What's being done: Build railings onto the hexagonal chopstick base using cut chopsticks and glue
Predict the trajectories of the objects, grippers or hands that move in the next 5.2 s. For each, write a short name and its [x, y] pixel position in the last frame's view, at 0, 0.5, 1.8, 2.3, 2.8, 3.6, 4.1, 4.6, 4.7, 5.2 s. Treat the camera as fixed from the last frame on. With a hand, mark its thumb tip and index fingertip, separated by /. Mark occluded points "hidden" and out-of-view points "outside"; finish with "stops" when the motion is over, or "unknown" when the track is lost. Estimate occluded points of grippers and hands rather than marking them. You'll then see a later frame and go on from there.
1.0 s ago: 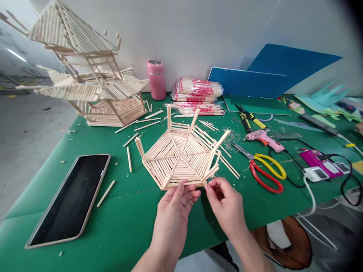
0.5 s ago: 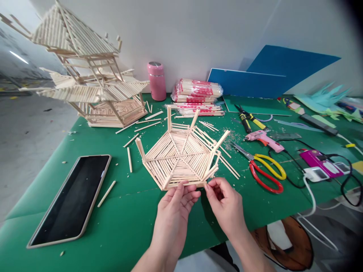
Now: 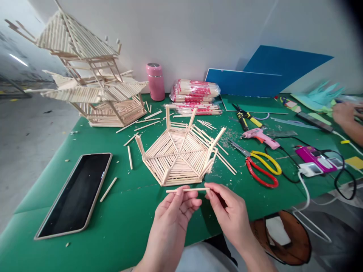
short cut wooden chopstick: [188, 190] [192, 226] hidden hidden [182, 183] [194, 190] [199, 205] [201, 208] [201, 209] [203, 204]
scissors with red and yellow handles: [254, 159] [254, 159] [251, 158] [272, 166] [233, 199] [220, 214] [219, 223] [219, 232] [219, 234] [220, 229]
left hand: [186, 189]/[190, 189] [195, 242]/[207, 227] unknown
right hand: [210, 194]/[205, 188] [219, 226]/[211, 225] [269, 167]/[264, 163] [282, 175]/[272, 168] [236, 225]/[236, 185] [226, 248]/[219, 200] unknown

